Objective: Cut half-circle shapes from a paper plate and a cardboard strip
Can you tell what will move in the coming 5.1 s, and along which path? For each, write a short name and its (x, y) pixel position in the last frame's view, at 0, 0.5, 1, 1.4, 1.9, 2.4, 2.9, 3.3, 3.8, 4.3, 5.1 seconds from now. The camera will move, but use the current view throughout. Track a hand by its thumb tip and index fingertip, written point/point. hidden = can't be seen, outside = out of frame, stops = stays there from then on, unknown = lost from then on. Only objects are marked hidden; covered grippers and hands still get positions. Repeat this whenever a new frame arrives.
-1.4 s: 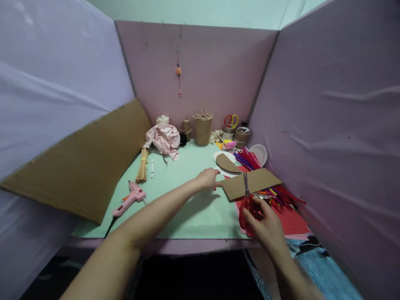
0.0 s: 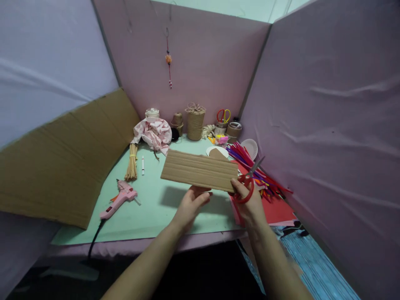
rectangular cardboard strip: (200, 171) (191, 178) (191, 179) (191, 179) (191, 180) (190, 180) (188, 179) (188, 179) (189, 180) (190, 158) (189, 165)
red-handled scissors: (248, 180) (238, 181) (235, 183) (234, 185) (233, 186) (231, 187) (230, 187) (230, 189) (230, 189) (234, 180) (230, 181)
left hand: (209, 193)/(206, 185) (203, 187)/(204, 185) (203, 187)/(205, 187) (204, 188)/(205, 187) (205, 188)/(205, 188) (205, 189)/(204, 188) (202, 188)/(203, 186) (202, 188)/(202, 186) (203, 189)/(204, 187) (205, 166)/(204, 165) (201, 171)/(201, 171)
right hand: (233, 179)/(234, 177) (225, 181)/(232, 180) (223, 183)/(232, 181) (223, 183)/(232, 182) (222, 185)/(231, 184) (222, 187)/(229, 185) (221, 187)/(228, 186) (221, 187)/(228, 186) (221, 189)/(229, 187) (222, 177)/(230, 178) (218, 179)/(225, 181)

